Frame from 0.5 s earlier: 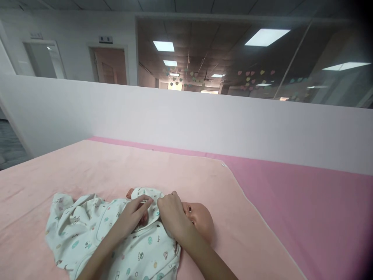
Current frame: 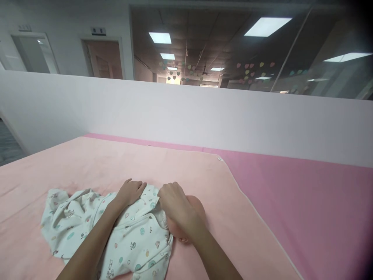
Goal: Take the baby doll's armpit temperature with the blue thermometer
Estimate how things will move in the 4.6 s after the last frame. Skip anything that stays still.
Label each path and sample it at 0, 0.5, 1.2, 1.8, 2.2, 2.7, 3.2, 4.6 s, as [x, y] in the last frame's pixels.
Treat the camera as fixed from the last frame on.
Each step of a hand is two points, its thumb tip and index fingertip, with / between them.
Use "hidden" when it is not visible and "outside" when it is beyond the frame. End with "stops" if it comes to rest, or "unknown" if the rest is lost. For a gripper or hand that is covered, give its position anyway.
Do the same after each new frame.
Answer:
left hand: [146, 183]/[143, 193] [146, 184]/[143, 195] [146, 184]/[143, 195] [146, 184]/[142, 195] [147, 184]/[143, 194] [147, 184]/[143, 194] [146, 184]/[143, 194] [147, 220]/[152, 213]
right hand: [165, 196]/[164, 203] [181, 186]/[182, 195] [176, 187]/[171, 189] [174, 189]/[170, 192] [174, 187]/[169, 189] [174, 182]/[167, 184] [172, 191]/[165, 194] [162, 211]/[162, 220]

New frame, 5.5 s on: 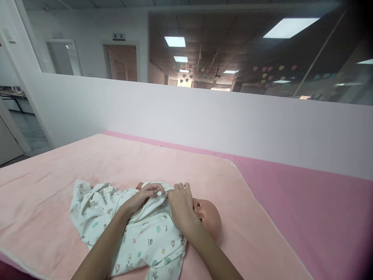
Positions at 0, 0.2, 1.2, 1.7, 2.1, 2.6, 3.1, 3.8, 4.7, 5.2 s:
blue-tipped thermometer: hidden [178, 195] [235, 268] outside stops
white patterned baby onesie: [134, 226] [135, 225] [129, 230] [126, 229] [126, 229] [127, 229] [127, 228] [127, 228] [130, 222] [130, 223]
left hand: [158, 196]/[162, 194] [162, 194]/[162, 193] [165, 198]/[167, 200] [165, 206]/[168, 205] [166, 209]/[169, 207] [165, 216]/[170, 214] [165, 217]/[170, 216] [166, 212]/[169, 212] [149, 224]/[152, 220] [148, 223]/[149, 218]
right hand: [177, 200]/[173, 201] [190, 186]/[186, 190] outside/[260, 271] [203, 273]/[198, 261] [167, 219]/[164, 215] [167, 218]/[166, 215] [169, 219]/[167, 213] [167, 220]/[164, 218] [153, 224]/[147, 220] [152, 223]/[149, 218]

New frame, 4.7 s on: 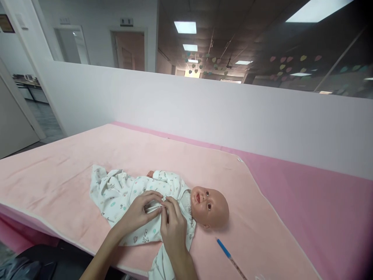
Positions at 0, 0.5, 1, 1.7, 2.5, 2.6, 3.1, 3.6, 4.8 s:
left hand: [162, 207]/[164, 204] [162, 206]/[162, 202] [158, 206]/[158, 200] [159, 206]/[162, 199] [157, 204]/[161, 206] [157, 203]/[160, 204] [156, 208]/[162, 202] [143, 213]/[147, 202] [140, 212]/[145, 214]
right hand: [166, 207]/[160, 204] [165, 207]/[161, 202] [166, 207]/[162, 207] [166, 206]/[163, 207] [165, 207]/[163, 205] [164, 207]/[164, 204] [164, 207]/[164, 202] [150, 209]/[146, 208] [152, 207]/[151, 210]

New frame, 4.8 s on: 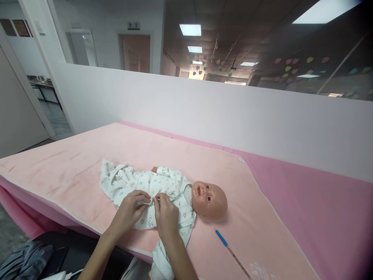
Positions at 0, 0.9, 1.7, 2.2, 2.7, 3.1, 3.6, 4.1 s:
blue-tipped thermometer: [233, 254] [233, 254] [233, 254] [234, 255] [204, 202] [293, 222] [197, 192] [221, 256]
left hand: [146, 202]/[150, 204] [147, 201]/[153, 199] [149, 204]/[151, 198] [149, 202]/[151, 197] [147, 204]/[151, 198] [147, 205]/[152, 197] [147, 204]/[150, 197] [157, 201]/[165, 193]
right hand: [157, 197]/[155, 200] [159, 196]/[158, 200] [198, 235]/[196, 229] [249, 267]/[247, 267] [229, 197]/[238, 228] [243, 171]/[246, 213] [228, 183]/[239, 217] [231, 249]/outside

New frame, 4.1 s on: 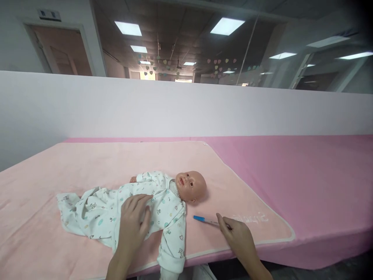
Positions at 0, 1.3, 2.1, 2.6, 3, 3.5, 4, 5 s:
blue-tipped thermometer: [212, 223] [206, 215] stops
left hand: [147, 207]/[153, 197] [170, 193]/[172, 193] [166, 193]/[168, 194] [168, 192]/[168, 193] [167, 188]/[169, 191] [152, 200]/[157, 196] [150, 204]/[154, 204] [155, 199]/[156, 197]
right hand: [217, 214]/[225, 234] [218, 204]/[219, 212] [170, 194]/[165, 191] [173, 194]/[167, 189] [171, 194]/[169, 186] [175, 196]/[169, 194] [167, 201]/[162, 199] [163, 202]/[159, 202]

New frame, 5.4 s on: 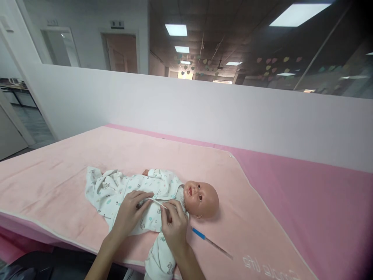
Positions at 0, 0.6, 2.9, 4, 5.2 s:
blue-tipped thermometer: [212, 242] [212, 242] [199, 212] hidden hidden
left hand: [150, 200]/[153, 194] [137, 206]/[136, 206] [167, 174]/[166, 175] [161, 177]/[162, 173] [160, 179]/[163, 178]
right hand: [165, 207]/[161, 206] [166, 205]/[163, 203] [214, 217]/[211, 213] [176, 181]/[172, 185] [190, 174]/[201, 181]

